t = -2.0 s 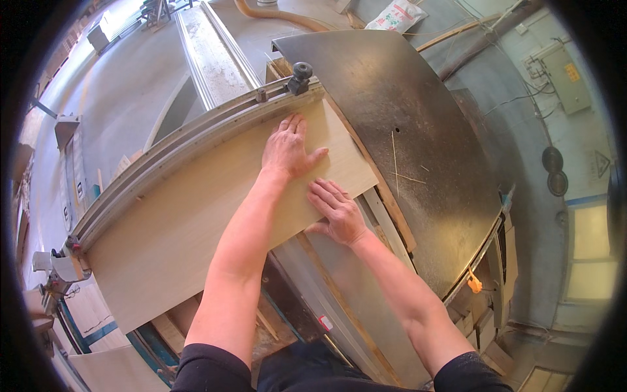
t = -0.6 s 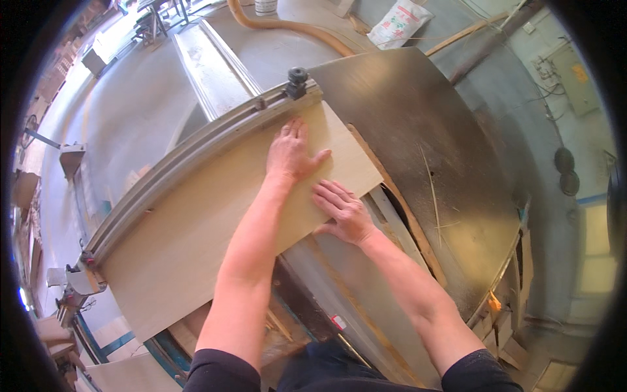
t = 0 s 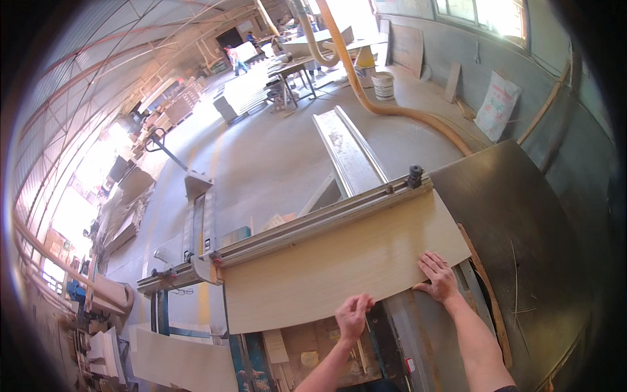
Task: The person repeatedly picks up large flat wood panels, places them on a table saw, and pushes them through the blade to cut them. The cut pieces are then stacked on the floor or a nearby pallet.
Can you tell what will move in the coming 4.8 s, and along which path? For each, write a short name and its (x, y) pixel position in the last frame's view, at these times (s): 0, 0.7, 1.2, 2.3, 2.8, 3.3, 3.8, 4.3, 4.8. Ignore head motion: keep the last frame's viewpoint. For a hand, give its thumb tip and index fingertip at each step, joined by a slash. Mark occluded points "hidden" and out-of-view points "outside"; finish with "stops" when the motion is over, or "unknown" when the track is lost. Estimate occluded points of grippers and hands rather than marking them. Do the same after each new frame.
stack of short wood panels: (348, 263) (347, 263) (342, 263) (260, 381) (210, 391) (187, 369) (176, 359) (177, 356) (159, 349)
left hand: (365, 295)/(367, 295) (337, 299)/(343, 301) (332, 283)/(336, 281) outside outside (176, 387)/(181, 385) (172, 377)/(179, 385) (167, 370)/(180, 370) (163, 363)/(177, 353)
right hand: (412, 287)/(421, 262) (415, 287)/(418, 264) (412, 260)/(409, 250) (343, 350)/(346, 313) (259, 369)/(284, 365) (215, 353)/(240, 348) (211, 346)/(217, 333) (196, 346)/(212, 342) (157, 355)/(162, 343)

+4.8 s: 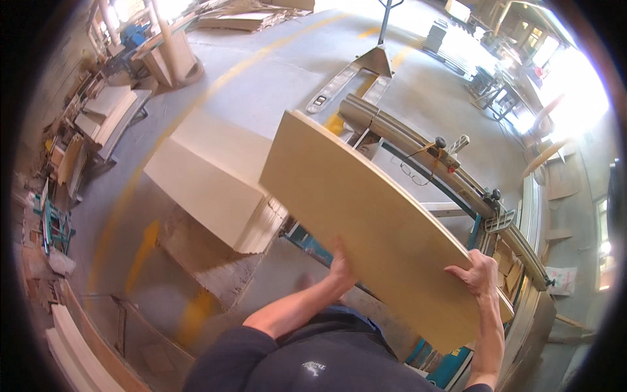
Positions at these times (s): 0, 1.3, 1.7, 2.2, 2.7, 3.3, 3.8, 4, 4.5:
stack of short wood panels: (377, 230) (402, 233) (413, 238) (407, 240) (392, 232) (387, 230) (380, 205) (358, 173) (267, 138)
left hand: (334, 237)/(358, 235) (281, 136)/(286, 130) (277, 133)/(292, 131) (274, 133)/(290, 130) (284, 166)/(282, 165) (338, 217)/(355, 204) (331, 213)/(355, 205) (308, 194)/(335, 191) (231, 160)/(251, 166)
right hand: (445, 269)/(468, 263) (458, 294)/(480, 287) (459, 291)/(480, 287) (457, 293)/(479, 293) (460, 294)/(480, 291) (462, 297)/(482, 292) (466, 289)/(487, 280) (463, 255)/(482, 249) (340, 134)/(362, 140)

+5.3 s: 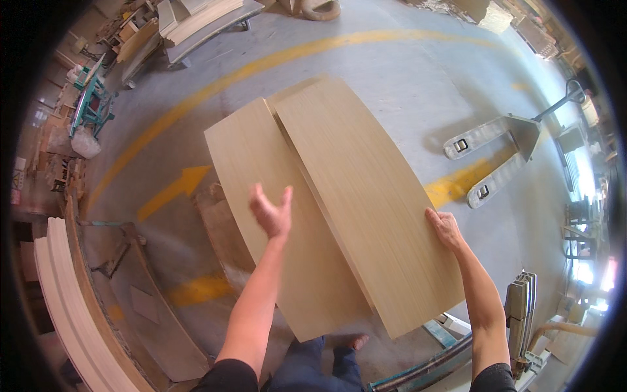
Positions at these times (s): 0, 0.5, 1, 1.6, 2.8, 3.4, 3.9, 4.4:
stack of short wood panels: (370, 201) (352, 182) (347, 185) (346, 190) (369, 219) stops
saw sliding table with fence: (460, 358) (460, 358) (460, 358) (460, 358) (460, 358) (460, 358) outside outside
left hand: (289, 190)/(259, 188) (262, 221)/(237, 228) (261, 221)/(237, 227) (261, 220)/(237, 226) (271, 296)/(267, 296) (292, 358)/(278, 351) (313, 384)/(308, 371) outside
right hand: (427, 210)/(429, 229) (406, 195)/(411, 208) (405, 198)/(412, 207) (403, 206)/(417, 205) (429, 258)/(450, 241) outside outside outside

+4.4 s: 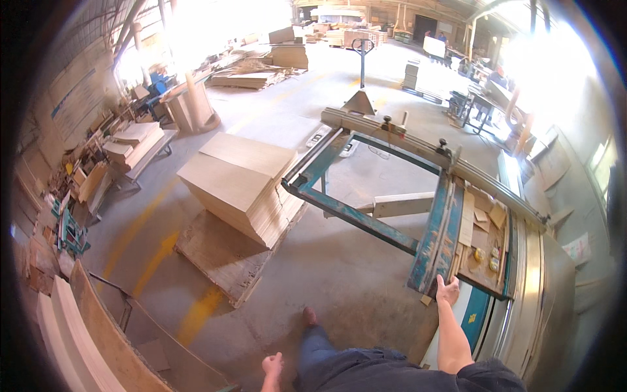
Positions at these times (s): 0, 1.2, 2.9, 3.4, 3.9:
saw sliding table with fence: (439, 223) (444, 225) (440, 237) stops
left hand: (280, 352)/(280, 358) (315, 378)/(316, 381) outside outside outside
right hand: (438, 276)/(452, 277) (424, 276)/(420, 290) (470, 383)/(469, 377) (397, 383)/(398, 383) outside

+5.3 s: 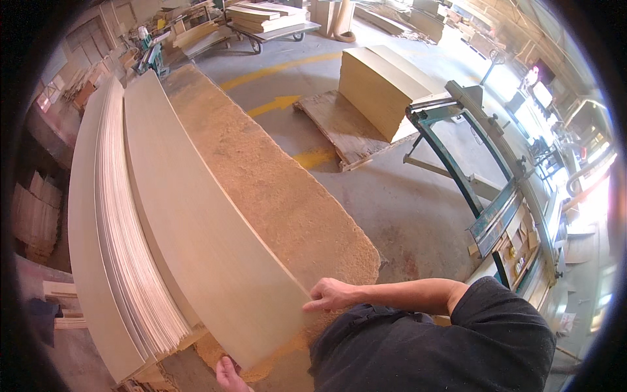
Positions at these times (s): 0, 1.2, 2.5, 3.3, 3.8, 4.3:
bunch of long wood panels: (201, 225) (221, 240) (199, 231) (241, 219) (351, 223) (436, 242)
left hand: (222, 358)/(227, 355) (222, 354)/(227, 353) (219, 342)/(218, 335) (308, 316)/(304, 313) (399, 295)/(397, 297) (285, 240)/(304, 237)
right hand: (303, 308)/(318, 307) (300, 324)/(299, 299) (280, 288)/(281, 291) (347, 255)/(352, 255) (432, 223)/(436, 224) (508, 247)/(507, 246)

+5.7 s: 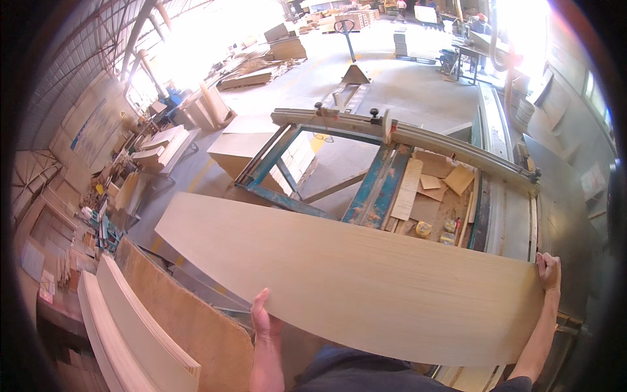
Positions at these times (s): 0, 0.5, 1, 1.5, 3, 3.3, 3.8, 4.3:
bunch of long wood panels: (353, 284) (416, 276) (436, 276) (425, 231) (421, 202) (432, 201) (429, 198) (420, 181)
left hand: (262, 289)/(273, 281) (331, 265)/(339, 262) (379, 258)/(377, 253) (421, 236)/(425, 234) (458, 195)/(454, 193) (478, 203)/(474, 201) (436, 169)/(438, 153) (300, 142)/(299, 141)
right hand: (539, 253)/(544, 264) (544, 288)/(545, 290) (486, 319)/(496, 285) (477, 265)/(480, 261) (559, 254)/(560, 252) (551, 248)/(558, 237) (502, 221)/(513, 217) (503, 224)/(514, 216)

